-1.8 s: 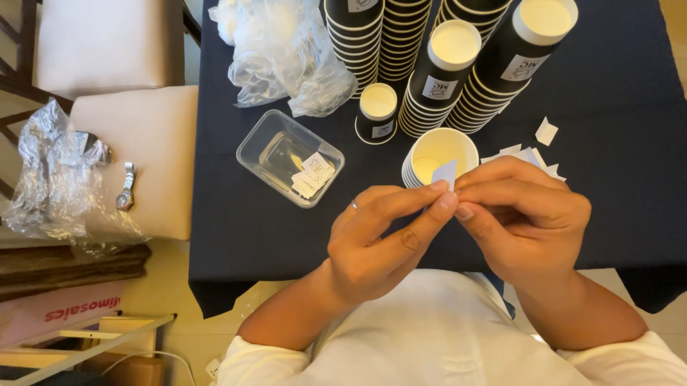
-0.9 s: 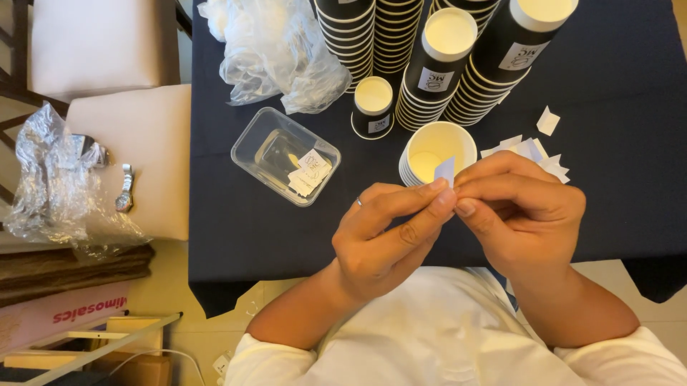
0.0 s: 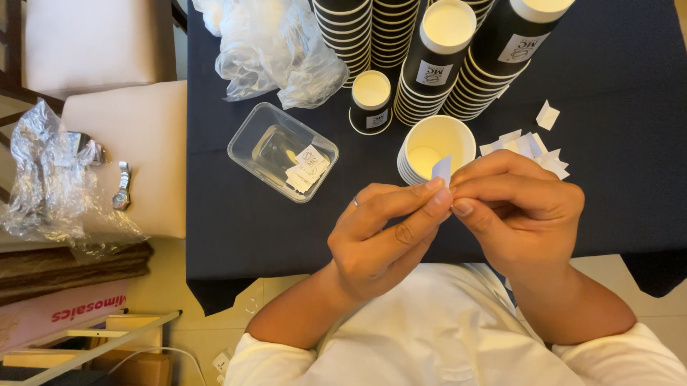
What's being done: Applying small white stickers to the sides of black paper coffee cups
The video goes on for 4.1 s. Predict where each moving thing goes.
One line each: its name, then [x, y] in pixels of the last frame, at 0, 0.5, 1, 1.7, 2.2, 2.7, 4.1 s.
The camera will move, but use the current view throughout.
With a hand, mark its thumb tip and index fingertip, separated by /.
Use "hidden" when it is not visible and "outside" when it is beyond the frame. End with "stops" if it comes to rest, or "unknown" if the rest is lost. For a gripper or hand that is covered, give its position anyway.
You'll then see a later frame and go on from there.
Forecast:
white logo sticker: [441, 173] [441, 177] [441, 177] [441, 189] [436, 198] [429, 185] [436, 174]
left hand: [436, 208]/[444, 198] [437, 210]/[444, 204] [438, 211]/[443, 204] [434, 203]/[431, 191] [428, 202]/[429, 189] [414, 191]/[409, 178] [426, 191]/[419, 170]
right hand: [452, 199]/[452, 198] [451, 205]/[453, 203] [450, 205]/[451, 204] [446, 200]/[448, 206] [446, 199]/[446, 206] [422, 220]/[444, 176] [442, 185]/[492, 126]

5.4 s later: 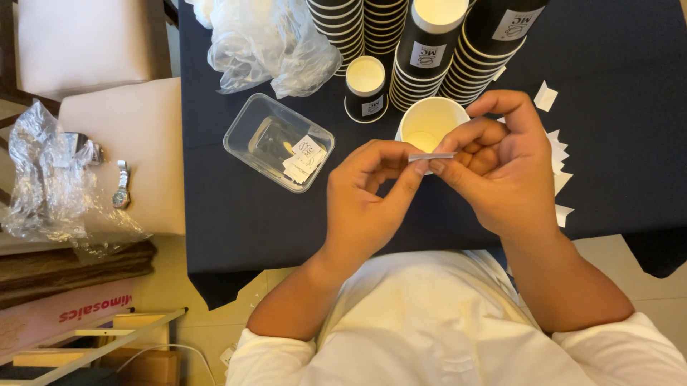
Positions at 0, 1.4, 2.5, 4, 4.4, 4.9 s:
white logo sticker: [432, 157] [498, 165] [510, 164] [442, 155] [439, 159] [433, 153]
stack of black paper cups: [433, 128] [436, 109] [447, 92] [427, 94] stops
black paper cup: hidden [419, 149] [445, 157] [421, 153] stops
white sticker backing paper: [432, 160] [497, 168] [508, 167] [456, 153] [453, 163] [519, 145]
left hand: [423, 164]/[420, 156] [449, 154]/[419, 110] [418, 150]/[431, 113] [435, 146]/[428, 115] [435, 143]/[431, 118] [426, 141]/[432, 110]
right hand: [430, 164]/[473, 118] [496, 164]/[491, 163] [514, 162]/[505, 160] [445, 154]/[463, 138] [460, 160]/[466, 131] [511, 151]/[510, 137]

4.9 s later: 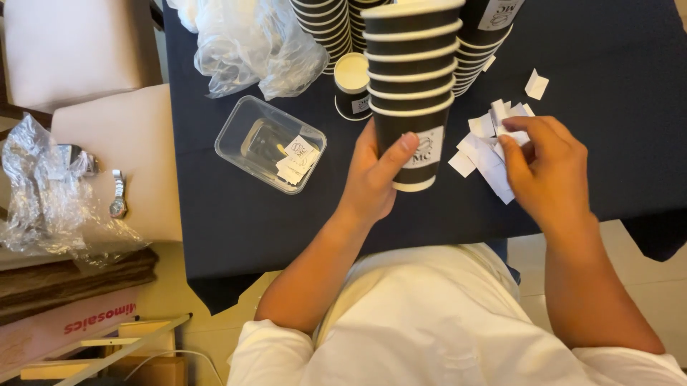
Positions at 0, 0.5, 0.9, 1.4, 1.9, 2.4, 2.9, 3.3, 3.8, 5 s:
white logo sticker: [423, 148] [410, 180] [409, 187] [418, 173] [428, 157] [439, 139] stops
stack of black paper cups: [412, 86] [386, 113] [372, 135] [273, 138] [385, 172] [406, 155] [391, 154] [350, 141] stops
black paper cup: [413, 148] [409, 172] [422, 169] [404, 150] [344, 66] [351, 79] [351, 79] [351, 79] [367, 89] [433, 116]
white logo sticker: hidden hidden hidden hidden hidden hidden hidden [288, 150] [325, 194] [432, 162]
white sticker backing paper: [511, 135] [508, 149] [508, 149] [508, 149] [508, 149] [508, 149] [508, 149] hidden hidden hidden
left hand: [414, 136]/[420, 104] [414, 151]/[391, 100] [397, 152]/[358, 104] [301, 140]/[259, 119] [408, 210]/[377, 143] [375, 191]/[356, 135] [303, 150]/[291, 133] [285, 148]/[279, 128] [327, 195]/[324, 167] [417, 181]/[426, 177]
right hand: [503, 141]/[502, 127] [406, 187]/[410, 123] [397, 200]/[415, 143] [396, 179]/[418, 124] [343, 94]/[347, 54] [434, 76]/[426, 77] [385, 191]/[394, 131] [379, 125]/[361, 86] [385, 119]/[351, 83] [447, 184]/[490, 168]

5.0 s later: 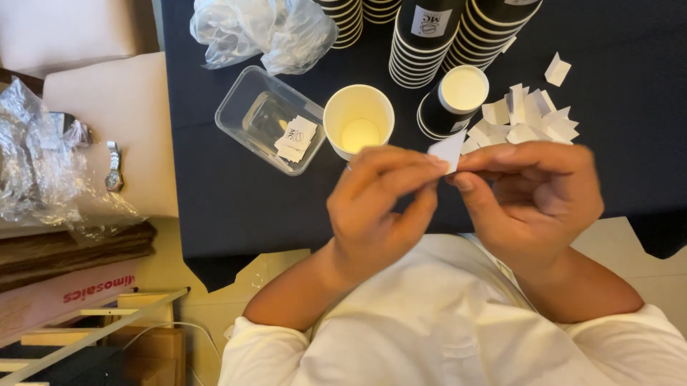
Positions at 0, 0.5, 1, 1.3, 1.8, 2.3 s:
white logo sticker: [448, 151] [449, 164] [447, 166] [443, 166] [443, 170] [443, 173]
left hand: [430, 171]/[441, 168] [447, 189]/[457, 187] [444, 193]/[455, 191] [444, 195]/[453, 194] [443, 198]/[452, 197] [444, 202]/[452, 203]
right hand: [461, 176]/[510, 161] [472, 190]/[542, 152] [470, 194]/[537, 154] [469, 196]/[534, 155] [468, 197]/[529, 156] [471, 202]/[532, 159]

